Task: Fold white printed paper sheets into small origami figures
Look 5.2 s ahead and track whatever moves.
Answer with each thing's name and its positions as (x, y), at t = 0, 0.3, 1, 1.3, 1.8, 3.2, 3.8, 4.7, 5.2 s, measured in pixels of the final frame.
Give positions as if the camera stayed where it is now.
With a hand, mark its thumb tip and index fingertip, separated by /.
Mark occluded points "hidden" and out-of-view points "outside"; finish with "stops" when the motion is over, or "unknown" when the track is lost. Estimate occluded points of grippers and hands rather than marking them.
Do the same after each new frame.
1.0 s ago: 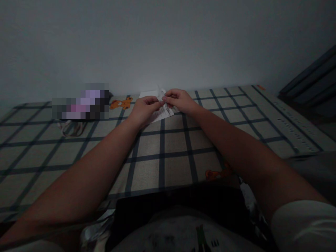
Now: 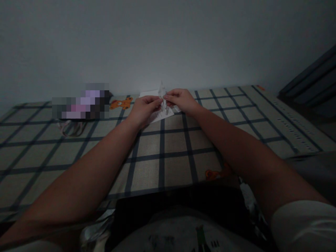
white printed paper origami figure: (163, 96) (163, 96) (166, 96) (166, 97) (167, 96) (169, 93) (169, 92) (165, 96) (163, 98)
left hand: (164, 100)/(162, 101) (163, 100)/(162, 102) (167, 102)/(166, 104) (166, 102)/(166, 104) (167, 102)/(167, 105) (167, 103)/(167, 109) (167, 102)/(168, 107) (164, 98)/(164, 100) (161, 97)/(161, 101)
right hand: (162, 97)/(165, 98) (162, 97)/(166, 101) (162, 93)/(168, 97) (162, 95)/(168, 101) (164, 92)/(170, 98) (165, 88)/(172, 97) (166, 86)/(172, 96) (161, 95)/(168, 103) (161, 101)/(168, 107)

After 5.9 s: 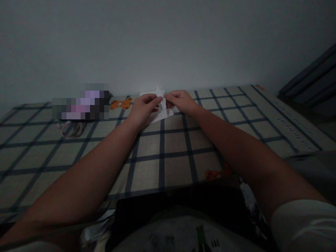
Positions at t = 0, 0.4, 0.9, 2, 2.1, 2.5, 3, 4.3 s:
left hand: (162, 97)/(160, 100) (161, 97)/(157, 97) (162, 99)/(161, 98) (162, 101)/(161, 96) (161, 100)/(161, 96) (159, 101)/(157, 90) (156, 99)/(158, 96) (159, 98)/(158, 100)
right hand: (161, 94)/(166, 104) (160, 97)/(164, 100) (162, 96)/(162, 100) (163, 99)/(163, 101) (164, 98)/(163, 100) (164, 99)/(163, 97) (164, 100)/(160, 98) (160, 95)/(160, 98)

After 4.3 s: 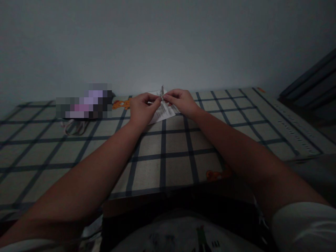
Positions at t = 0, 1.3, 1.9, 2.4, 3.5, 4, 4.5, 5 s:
left hand: (161, 99)/(160, 100) (164, 101)/(152, 85) (165, 102)/(153, 84) (160, 95)/(151, 84) (160, 97)/(155, 96) (164, 98)/(162, 98) (160, 98)/(160, 94) (162, 97)/(161, 94)

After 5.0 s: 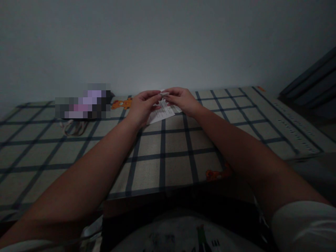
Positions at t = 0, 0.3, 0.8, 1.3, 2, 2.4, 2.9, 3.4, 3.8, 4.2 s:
right hand: (163, 97)/(162, 95) (163, 95)/(162, 96) (163, 97)/(162, 98) (162, 97)/(163, 94) (164, 99)/(165, 93) (162, 97)/(164, 91) (165, 94)/(167, 83) (165, 93)/(166, 89) (165, 93)/(167, 92) (166, 98)/(166, 97)

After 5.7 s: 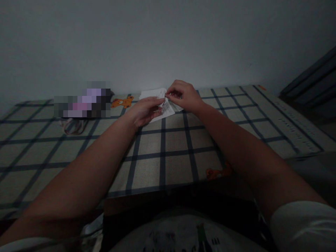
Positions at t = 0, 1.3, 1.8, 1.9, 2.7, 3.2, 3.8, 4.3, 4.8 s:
white printed paper origami figure: (165, 99) (160, 94) (157, 92) (158, 92) (159, 93) stops
left hand: (165, 101)/(163, 100) (161, 94)/(159, 96) (162, 95)/(159, 95) (163, 95)/(160, 95) (163, 96)/(160, 95) (163, 96)/(161, 96) (162, 96)/(159, 96) (163, 101)/(161, 98) (164, 100)/(161, 98)
right hand: (167, 97)/(167, 96) (165, 95)/(165, 95) (163, 94)/(165, 94) (163, 93)/(166, 94) (163, 93)/(164, 93) (162, 91)/(164, 94) (162, 94)/(165, 96) (164, 97)/(166, 98) (164, 98)/(166, 100)

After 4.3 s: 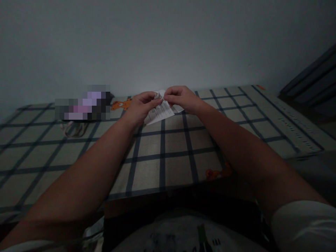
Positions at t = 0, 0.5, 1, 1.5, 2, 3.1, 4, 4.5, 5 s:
left hand: (162, 102)/(160, 100) (164, 102)/(160, 100) (164, 103)/(161, 101) (162, 100)/(160, 100) (162, 99)/(162, 96) (161, 100)/(163, 96) (162, 98)/(162, 101) (158, 95)/(158, 98) (160, 99)/(158, 101)

